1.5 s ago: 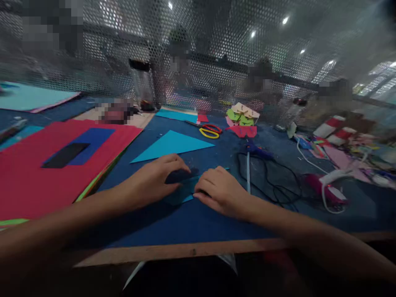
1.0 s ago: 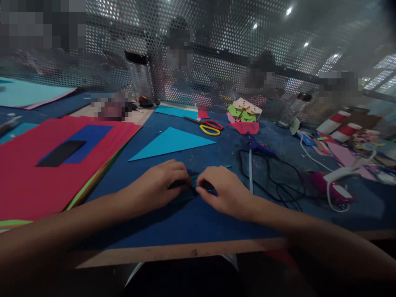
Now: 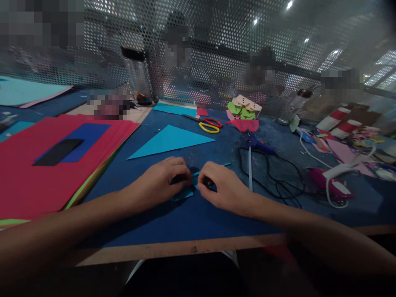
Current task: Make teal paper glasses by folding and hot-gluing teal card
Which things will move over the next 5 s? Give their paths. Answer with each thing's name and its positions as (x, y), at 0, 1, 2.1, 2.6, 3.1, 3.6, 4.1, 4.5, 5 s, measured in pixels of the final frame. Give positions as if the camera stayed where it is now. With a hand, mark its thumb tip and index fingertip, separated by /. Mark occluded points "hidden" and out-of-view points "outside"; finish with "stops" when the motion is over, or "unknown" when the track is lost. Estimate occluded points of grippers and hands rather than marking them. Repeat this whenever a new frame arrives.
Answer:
left hand: (187, 179)/(189, 184) (189, 179)/(189, 184) (180, 183)/(189, 188) stops

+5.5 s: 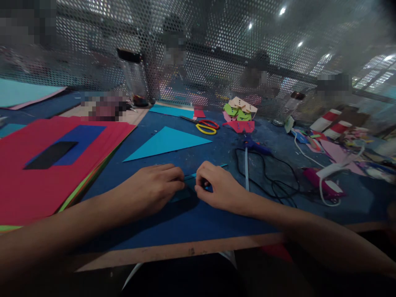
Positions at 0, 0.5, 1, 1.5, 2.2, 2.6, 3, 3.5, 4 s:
right hand: (199, 187)/(200, 189) (198, 184)/(197, 185) (202, 185)/(189, 187) (202, 186)/(190, 187) (204, 190)/(194, 194) (206, 189)/(191, 189) (204, 189)/(189, 188) (205, 189)/(190, 188) (206, 189)/(197, 196)

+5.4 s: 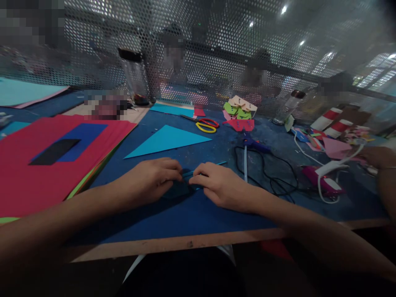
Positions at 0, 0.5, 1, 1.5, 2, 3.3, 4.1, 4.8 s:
folded teal card piece: (186, 181) (185, 181) (186, 182) (187, 182) (189, 182) (197, 181) (198, 184) (198, 184)
left hand: (172, 176)/(183, 184) (173, 176)/(181, 184) (172, 176)/(182, 184) (172, 176)/(181, 185) (172, 177)/(182, 183) (180, 178)/(187, 176) (183, 186)/(186, 182) (175, 179)/(186, 181)
right hand: (204, 185)/(189, 185) (203, 183)/(188, 183) (206, 183)/(193, 188) (207, 185)/(198, 191) (203, 173)/(195, 168) (207, 173)/(201, 172) (205, 176)/(202, 176) (205, 177)/(201, 176)

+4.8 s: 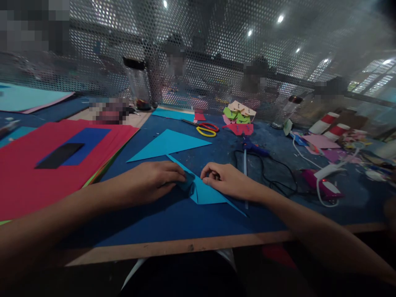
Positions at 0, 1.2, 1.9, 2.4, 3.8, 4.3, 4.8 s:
left hand: (177, 183)/(187, 185) (185, 181)/(184, 184) (183, 181)/(184, 184) stops
right hand: (206, 180)/(202, 180) (202, 179)/(199, 179) (193, 183)/(191, 183) (195, 179)/(191, 180) (194, 180)/(191, 181) stops

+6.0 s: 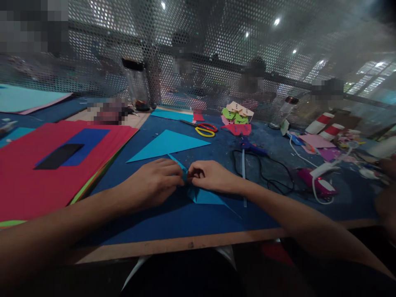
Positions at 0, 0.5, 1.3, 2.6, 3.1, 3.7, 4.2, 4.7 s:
left hand: (178, 181)/(184, 189) (178, 181)/(183, 188) (178, 183)/(182, 190) (175, 183)/(178, 193) (175, 182)/(178, 192) (171, 181)/(179, 189) (174, 180)/(177, 190) (176, 183)/(177, 192)
right hand: (194, 181)/(189, 180) (193, 180)/(189, 180) (190, 183)/(188, 179) (192, 182)/(189, 177) (196, 181)/(189, 177) (185, 185)/(188, 177) (192, 181)/(189, 177) (188, 183)/(189, 177)

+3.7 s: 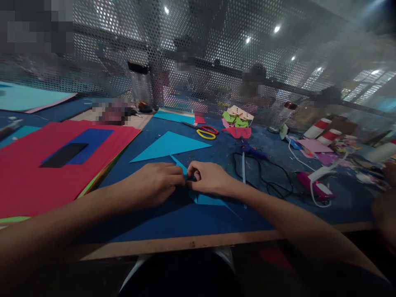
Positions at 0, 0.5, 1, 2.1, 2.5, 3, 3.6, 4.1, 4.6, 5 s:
left hand: (173, 181)/(181, 189) (176, 181)/(179, 191) (178, 183)/(178, 193) (170, 195)/(193, 197) (171, 195)/(193, 196) (171, 197)/(191, 198) (174, 188)/(192, 190) (176, 174)/(191, 169) (178, 175)/(190, 168) (177, 172)/(187, 166)
right hand: (186, 185)/(190, 178) (193, 182)/(190, 178) (189, 184)/(190, 178) (197, 185)/(190, 179) (197, 184)/(190, 179) (197, 181)/(190, 178) (198, 175)/(198, 175) (196, 176)/(197, 177) (195, 177)/(196, 176) (193, 180)/(193, 178)

